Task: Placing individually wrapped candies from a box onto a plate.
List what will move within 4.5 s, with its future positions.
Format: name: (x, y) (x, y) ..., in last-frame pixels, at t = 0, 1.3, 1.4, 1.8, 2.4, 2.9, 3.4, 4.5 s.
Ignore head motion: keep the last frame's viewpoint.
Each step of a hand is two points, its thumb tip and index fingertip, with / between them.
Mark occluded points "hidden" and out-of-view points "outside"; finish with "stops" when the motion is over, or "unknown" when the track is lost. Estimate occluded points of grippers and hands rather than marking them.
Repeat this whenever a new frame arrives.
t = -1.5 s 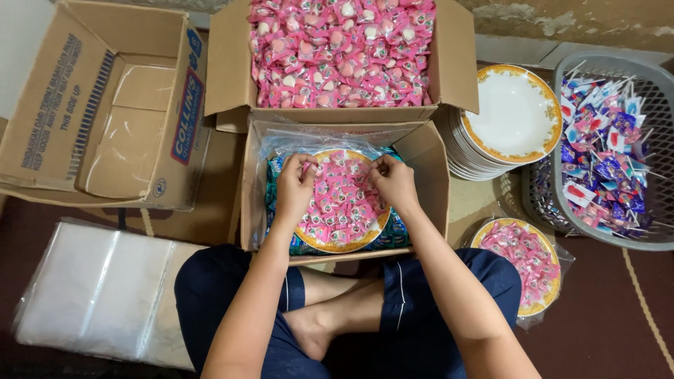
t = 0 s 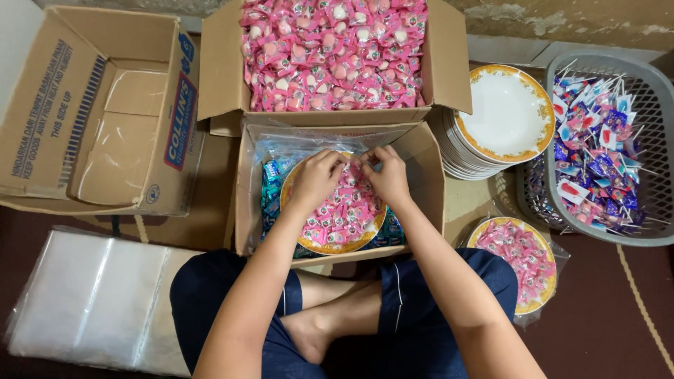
pink wrapped candy: hidden hidden (321, 102) (323, 152) (321, 183) (319, 174) (318, 173) hidden
pink wrapped candy: hidden (388, 81) (395, 77) (393, 128) (350, 184) (343, 171) (350, 164) hidden
left hand: (343, 167)/(345, 165) (318, 118)/(331, 98) (319, 114)/(328, 97) (324, 172)/(326, 154) (325, 192)/(323, 191) (318, 195)/(322, 171) (318, 183)/(321, 171) (320, 131)/(314, 127)
right hand: (362, 166)/(364, 161) (394, 85)/(390, 77) (399, 84)/(395, 69) (405, 124)/(397, 122) (352, 191)/(344, 188) (346, 184)/(335, 173) (352, 172)/(350, 162) (399, 108)/(397, 104)

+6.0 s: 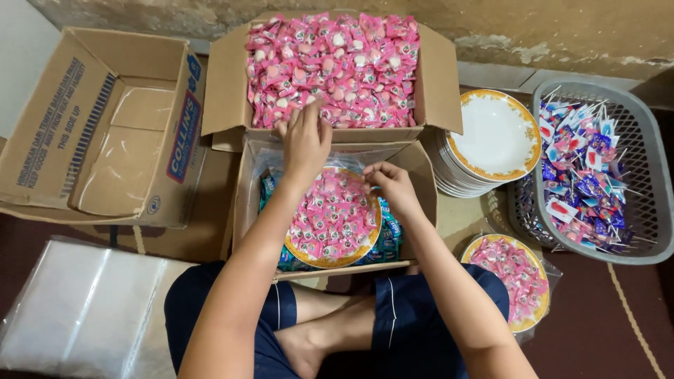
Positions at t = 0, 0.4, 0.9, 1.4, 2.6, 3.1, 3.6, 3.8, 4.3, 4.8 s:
pink wrapped candy: (316, 101) (307, 170) (298, 187) (308, 190) (305, 198) (306, 195) (309, 200) (305, 199) hidden hidden
pink wrapped candy: (364, 185) (341, 188) (320, 186) (348, 189) (356, 199) (354, 202) (352, 203) (352, 203) hidden hidden
left hand: (325, 119)/(327, 104) (308, 180)/(307, 164) (296, 195)/(297, 177) (308, 199)/(309, 182) (308, 208)/(308, 190) (308, 200)/(300, 202) (310, 211)/(302, 210) (306, 205)/(297, 211) (318, 190)/(309, 183) (350, 132)/(340, 123)
right hand: (368, 178)/(364, 173) (348, 194)/(341, 184) (322, 199)/(319, 179) (353, 195)/(344, 187) (356, 207)/(356, 198) (357, 207)/(355, 200) (357, 214)/(353, 201) (359, 212)/(354, 200) (380, 181)/(375, 163) (380, 121)/(390, 103)

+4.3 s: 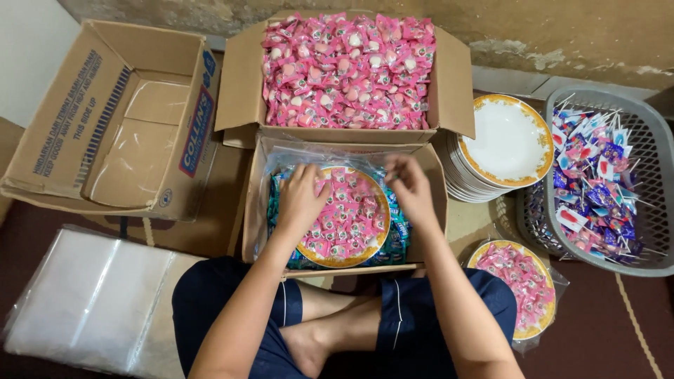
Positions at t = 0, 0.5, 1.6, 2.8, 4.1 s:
pink wrapped candy: hidden hidden (317, 195) (325, 219) (324, 211)
pink wrapped candy: hidden hidden (365, 194) (359, 213) (379, 193)
left hand: (329, 188)/(321, 182) (362, 131)/(353, 123) (326, 210)/(328, 196) (336, 234)/(330, 219) (319, 217)/(330, 205)
right hand: (392, 181)/(387, 163) (393, 122)/(403, 103) (370, 206)/(366, 180) (363, 220)/(363, 208) (387, 195)/(381, 188)

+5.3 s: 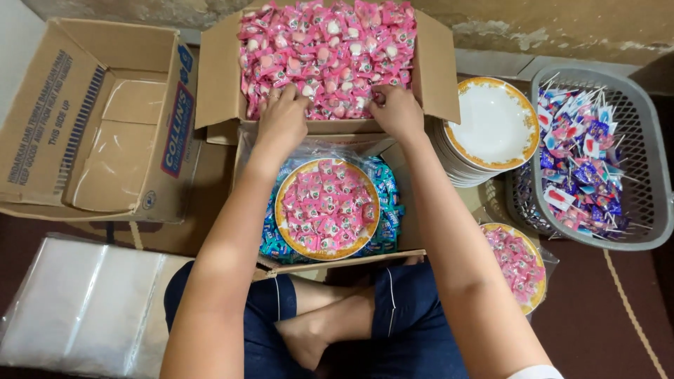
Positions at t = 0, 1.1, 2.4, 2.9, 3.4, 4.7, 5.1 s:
pink wrapped candy: hidden (288, 89) (307, 119) (295, 206) (310, 215) (299, 201) hidden
pink wrapped candy: hidden (400, 94) (358, 189) (339, 208) (337, 208) (344, 196) hidden
left hand: (302, 115)/(308, 111) (285, 111)/(289, 103) (302, 128)/(311, 119) (295, 221)/(293, 209) (311, 225)/(310, 216) (293, 207)/(303, 198) (286, 198)/(276, 180)
right hand: (371, 107)/(372, 94) (410, 94)/(401, 84) (363, 190)/(356, 173) (346, 207)/(335, 213) (344, 208)/(339, 204) (350, 205)/(342, 192) (378, 193)/(384, 184)

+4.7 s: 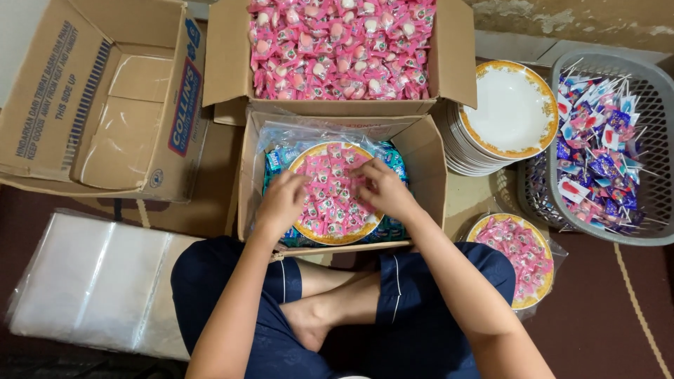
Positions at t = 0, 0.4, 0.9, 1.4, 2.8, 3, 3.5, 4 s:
gold-rimmed plate of pink candies: (337, 194) (336, 194) (337, 195) (339, 193) (358, 183) stops
clear plastic bag: (306, 132) (306, 132) (306, 132) (306, 132) (281, 131) (282, 131) (283, 129) (275, 138)
left hand: (303, 191)/(313, 182) (296, 182)/(286, 163) (297, 183)/(278, 160) (295, 183)/(289, 175) (300, 162)/(292, 157) (293, 159)/(282, 153) (302, 166)/(296, 164) (297, 167)/(291, 166)
right hand: (361, 190)/(353, 177) (389, 179)/(396, 170) (380, 190)/(384, 183) (383, 190)/(391, 175) (410, 179)/(415, 161) (413, 179)/(417, 160) (411, 181)/(415, 162) (411, 184)/(407, 167)

